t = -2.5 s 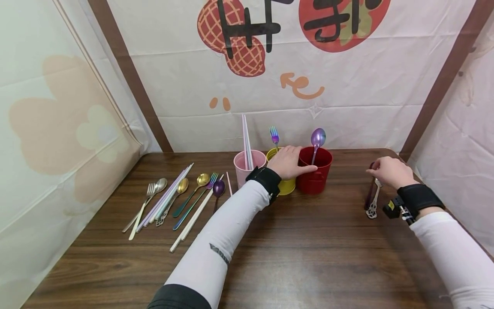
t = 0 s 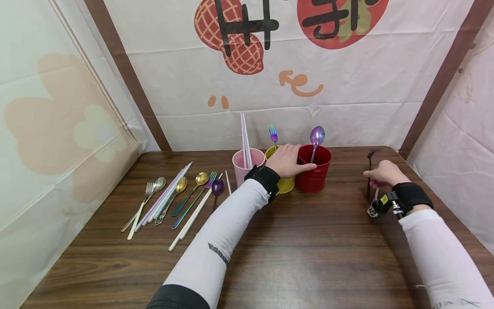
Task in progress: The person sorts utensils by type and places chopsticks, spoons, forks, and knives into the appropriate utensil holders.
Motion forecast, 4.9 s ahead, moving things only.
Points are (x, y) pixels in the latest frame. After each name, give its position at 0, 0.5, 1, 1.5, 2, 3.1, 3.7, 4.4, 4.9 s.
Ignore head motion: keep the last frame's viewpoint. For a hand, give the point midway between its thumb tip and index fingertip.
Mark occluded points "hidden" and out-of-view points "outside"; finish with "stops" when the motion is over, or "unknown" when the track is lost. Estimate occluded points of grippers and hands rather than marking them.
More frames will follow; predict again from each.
dark purple spoon: (370, 173) (374, 130) (371, 105) (347, 122) (334, 137) (315, 143) stops
left hand: (298, 159) (299, 159) (298, 159) (298, 159) (299, 158) (298, 159) (289, 154) (273, 159) (273, 159)
right hand: (356, 179) (351, 145) (342, 125) (323, 135) (314, 152) (314, 153) (344, 154) (365, 192) (364, 193)

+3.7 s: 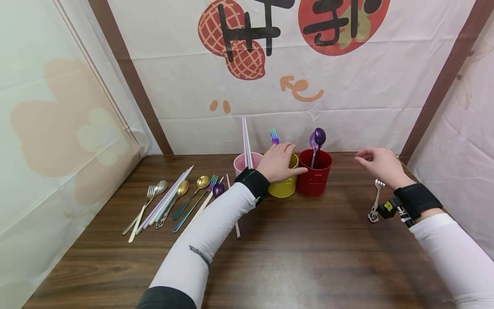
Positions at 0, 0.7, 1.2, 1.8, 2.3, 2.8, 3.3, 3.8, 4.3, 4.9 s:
silver fork with ornate handle: (377, 199) (375, 196) (375, 196) (379, 187) (370, 148) (354, 123) (319, 121) (302, 139) (293, 148) (279, 147)
left hand: (290, 157) (274, 163) stops
right hand: (345, 158) (365, 196) (365, 197) (367, 187) (358, 151) (340, 129) (307, 128) (289, 147) (283, 159) (283, 158)

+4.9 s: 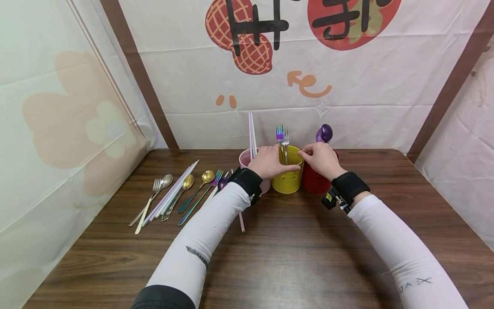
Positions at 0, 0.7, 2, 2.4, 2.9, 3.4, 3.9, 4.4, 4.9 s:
pink chopstick: (241, 218) (241, 218) (237, 201) (238, 196) (221, 155) (207, 113) (230, 132) (243, 145) (247, 145)
left hand: (281, 160) (261, 153) (227, 196) (228, 191) (211, 153) (200, 114) (221, 133) (234, 149) (230, 151)
right hand: (289, 155) (289, 152) (249, 156) stops

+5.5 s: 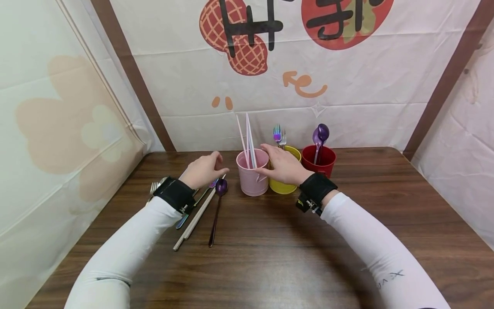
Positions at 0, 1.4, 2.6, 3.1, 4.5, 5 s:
dark purple spoon: (218, 209) (216, 210) (232, 153) (255, 120) (308, 140) (317, 143)
left hand: (215, 168) (208, 204) (222, 153) (245, 121) (297, 146) (290, 147)
right hand: (249, 157) (310, 152) stops

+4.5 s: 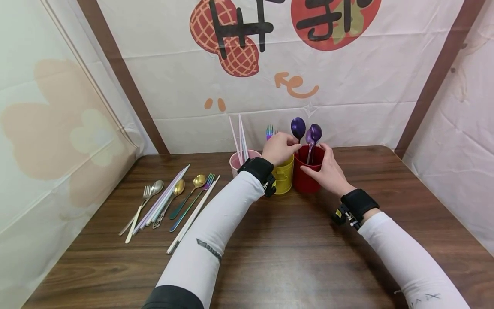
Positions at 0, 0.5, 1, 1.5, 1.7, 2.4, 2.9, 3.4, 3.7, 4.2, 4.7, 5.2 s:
cream white chopstick: (200, 208) (200, 208) (200, 208) (200, 208) (191, 208) (199, 209) (203, 204) (200, 186) (193, 163) (173, 119) (172, 110) (204, 131)
left hand: (290, 146) (283, 147) (244, 150) (200, 193) (191, 206) (189, 208) (194, 207) (192, 188) (186, 171) (178, 133) (182, 120) (203, 137)

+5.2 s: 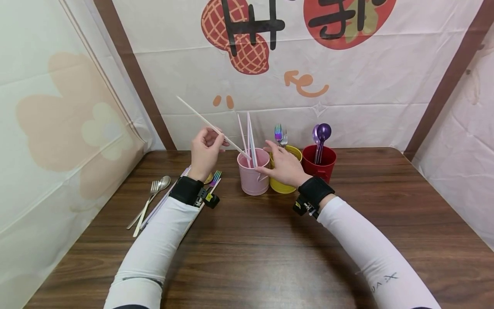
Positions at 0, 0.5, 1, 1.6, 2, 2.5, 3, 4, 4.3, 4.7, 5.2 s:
cream white chopstick: (215, 129) (231, 140) (236, 144) (249, 142) stops
cream white chopstick: (208, 195) (208, 195) (208, 195) (208, 195) (208, 195) (198, 213) (205, 203) (198, 123) (191, 110) (202, 113) (221, 130)
left hand: (213, 134) (227, 149) (228, 156) (198, 188) (191, 205) (189, 209) (194, 202) (191, 129) (189, 116) (199, 118) (211, 131)

